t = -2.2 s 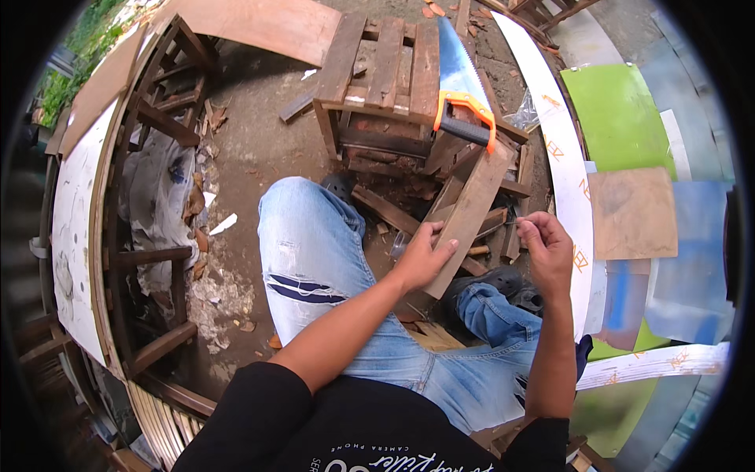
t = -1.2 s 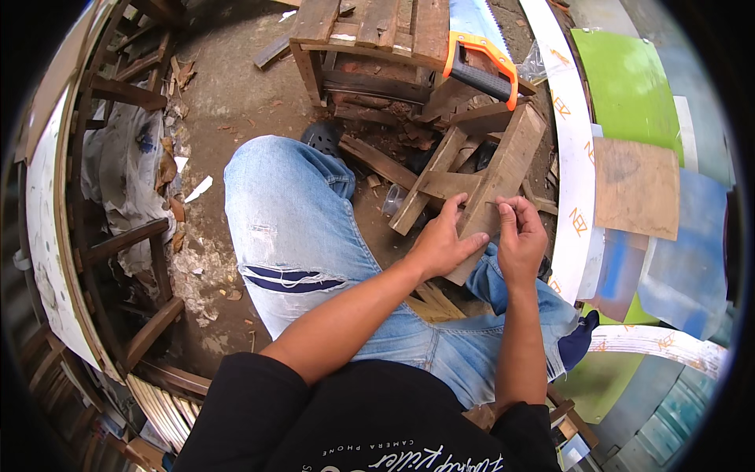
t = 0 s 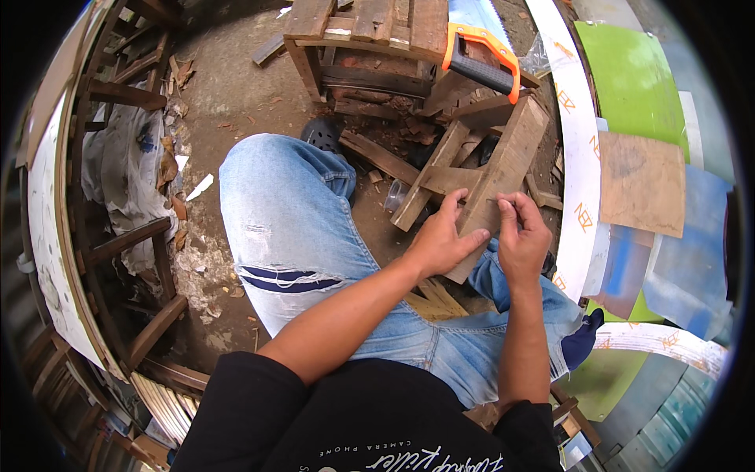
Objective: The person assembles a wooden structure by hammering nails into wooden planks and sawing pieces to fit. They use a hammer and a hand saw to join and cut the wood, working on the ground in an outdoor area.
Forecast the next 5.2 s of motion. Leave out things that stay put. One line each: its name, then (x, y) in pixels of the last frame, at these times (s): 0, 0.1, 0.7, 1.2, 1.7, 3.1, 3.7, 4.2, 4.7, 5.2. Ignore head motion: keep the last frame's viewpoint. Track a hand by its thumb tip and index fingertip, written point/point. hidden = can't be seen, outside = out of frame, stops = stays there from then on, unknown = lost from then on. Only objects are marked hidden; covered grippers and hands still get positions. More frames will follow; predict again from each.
claw hammer with wooden handle: (485, 209) (485, 209) (485, 209) (485, 209) (485, 209) (631, 174) (522, 204) (489, 209) (515, 218) (542, 244)
small metal nail: (494, 199) (493, 198) (470, 188) (467, 185) (492, 182) (493, 194) (485, 190) stops
left hand: (484, 236)/(461, 194) (484, 235)/(461, 193) (464, 216)/(444, 179) (460, 189)/(457, 177) (452, 186)/(451, 178) (439, 173)/(436, 163) (449, 176)/(446, 166) (451, 178)/(448, 169) (458, 208)/(428, 176) (485, 230)/(455, 187)
right hand: (505, 202)/(505, 197) (502, 201)/(503, 195) (480, 184)/(484, 176) (472, 183)/(476, 171) (533, 168)/(531, 158) (603, 202)/(609, 188) (522, 276)/(551, 246) (510, 274)/(523, 238) (518, 280)/(539, 246) (533, 298)/(552, 267)

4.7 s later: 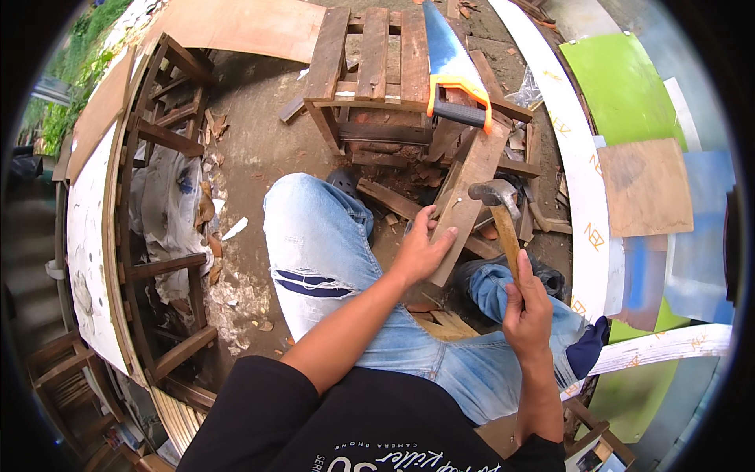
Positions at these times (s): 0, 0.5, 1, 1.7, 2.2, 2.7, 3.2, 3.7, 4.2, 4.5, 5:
wooden frame with flat cross brace: (462, 198) (462, 201) (465, 186) (469, 182) (470, 185) (466, 186) (462, 198) (463, 196) (465, 196) (463, 186) (466, 188)
claw hammer with wooden handle: (506, 234) (526, 249) (524, 257) (517, 240) (543, 240) (527, 239) (536, 233) (550, 230) (577, 225) (483, 243) (484, 241)
left hand: (456, 232)/(431, 210) (481, 249)/(455, 217) (470, 239)/(464, 194) (462, 238)/(457, 196) (458, 237)/(454, 197) (454, 235)/(428, 209) (455, 238)/(431, 237) stops
right hand: (511, 286)/(522, 250) (530, 302)/(541, 268) (524, 305)/(537, 271) (511, 294)/(528, 259) (518, 289)/(544, 259) (514, 290)/(536, 259) (523, 292)/(549, 260) (524, 290)/(559, 261) (536, 290)/(579, 262) (492, 282)/(507, 247) (490, 283)/(507, 247)

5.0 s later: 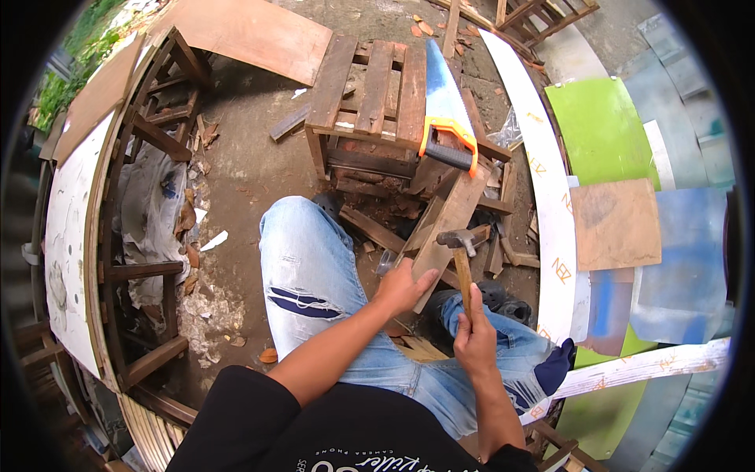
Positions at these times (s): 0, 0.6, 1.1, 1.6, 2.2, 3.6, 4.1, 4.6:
wooden frame with flat cross brace: (447, 224) (442, 231) (446, 230) (444, 231) (447, 232) (447, 225) (459, 238) (494, 267)
claw hammer with wooden handle: (464, 274) (513, 257) (511, 253) (506, 257) (534, 251) (489, 266) (535, 285) (573, 325)
left hand: (438, 269)/(412, 265) (439, 272)/(412, 270) (439, 272)/(412, 269) (439, 273)/(411, 269) (438, 273)/(412, 266) (439, 275)/(411, 265) (449, 298)/(447, 284) (465, 345)/(477, 313)
right hand: (465, 311)/(483, 280) (498, 306)/(526, 277) (500, 300)/(526, 268) (497, 301)/(521, 271) (512, 303)/(545, 275) (471, 313)/(489, 281) (513, 315)/(538, 296) (550, 336)/(568, 334)

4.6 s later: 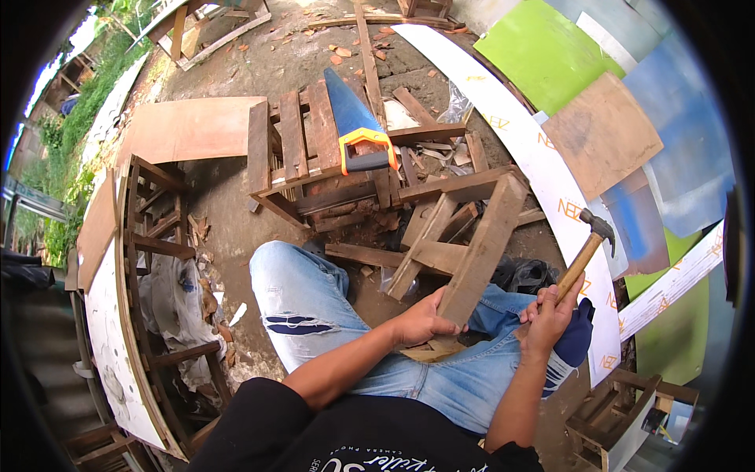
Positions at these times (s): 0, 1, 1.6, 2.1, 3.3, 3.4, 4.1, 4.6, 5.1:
wooden frame with flat cross brace: (458, 242) (273, 123) (275, 145) (277, 149) (283, 150) stops
claw hammer with wooden handle: (578, 262) (544, 248) (524, 238) (511, 237) (461, 264) (461, 264) (448, 233) stops
left hand: (459, 330)/(467, 293) (315, 214)/(308, 179) (334, 190)/(319, 166) (343, 185)/(321, 172) (260, 150)/(249, 145) (260, 148)/(249, 143) (266, 136)/(257, 130) (261, 137)/(252, 132) (290, 137)/(280, 132)
right hand: (555, 285)/(580, 274) (532, 274)/(555, 257) (518, 267)/(540, 250) (508, 265)/(529, 246) (459, 263)/(459, 262) (459, 264)/(459, 262) (422, 201)/(419, 186) (419, 201)/(417, 196) (422, 200)/(419, 198)

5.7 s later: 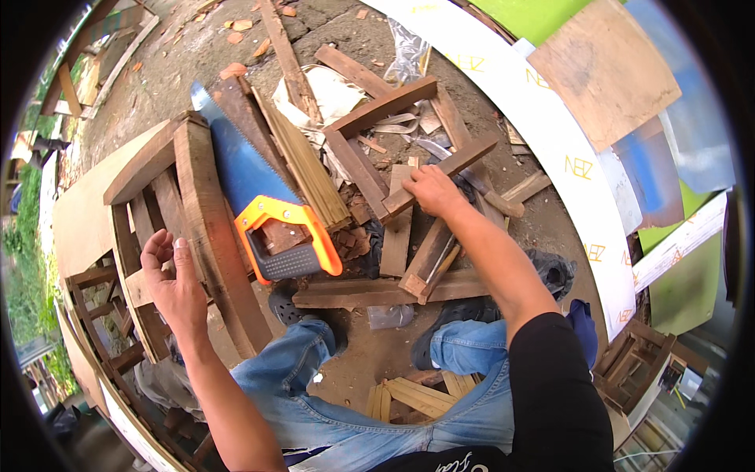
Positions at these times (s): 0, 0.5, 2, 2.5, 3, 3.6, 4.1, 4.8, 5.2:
short plank with protruding nail: (399, 222) (399, 222) (399, 222) (399, 222) (399, 222) (399, 222) (418, 207) (410, 251) (432, 225)
dark U-shaped wooden frame: (403, 144) (399, 152) (399, 152) (399, 152) (389, 157) (377, 150) stops
machete with wooden handle: (472, 179) (468, 178) (521, 190) (520, 196) stops
right hand: (421, 194)/(408, 187) (504, 215)/(504, 203) (496, 237)/(492, 232) (492, 227)/(499, 206) (424, 206)/(411, 192) (408, 224)/(416, 220) (390, 241)/(417, 230) (411, 246)/(405, 248) (456, 263)/(447, 241)

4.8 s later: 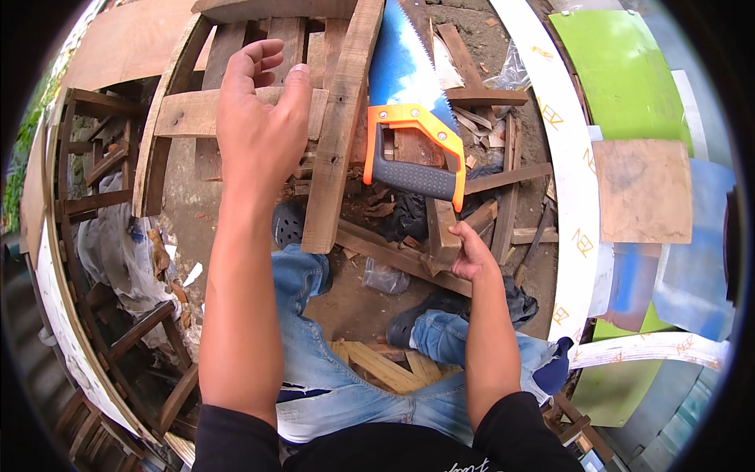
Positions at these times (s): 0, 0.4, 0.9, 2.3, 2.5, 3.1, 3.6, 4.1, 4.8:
wooden frame with flat cross brace: (260, 106) (260, 106) (260, 106) (260, 106) (260, 106) (260, 106) (271, 102) (280, 113) (306, 103)
short plank with protruding nail: (442, 230) (478, 219) (497, 139) (501, 131) (501, 132) (529, 95) (250, 83) (254, 97) (277, 69)
left hand: (301, 67)/(279, 49) (301, 67)/(280, 48) (292, 79)/(276, 61) (304, 81)/(290, 61) (304, 79)/(289, 58) (145, 115)/(137, 105) (159, 159)/(146, 146) (179, 166)/(178, 155) (188, 169)/(172, 149)
right hand: (450, 226)/(437, 225) (484, 259)/(478, 238) (494, 178)/(518, 158) (501, 169)/(521, 151) (501, 174)/(522, 158) (554, 183)/(564, 145) (382, 124)/(375, 47) (378, 119)/(368, 46) (426, 94)/(398, 29)

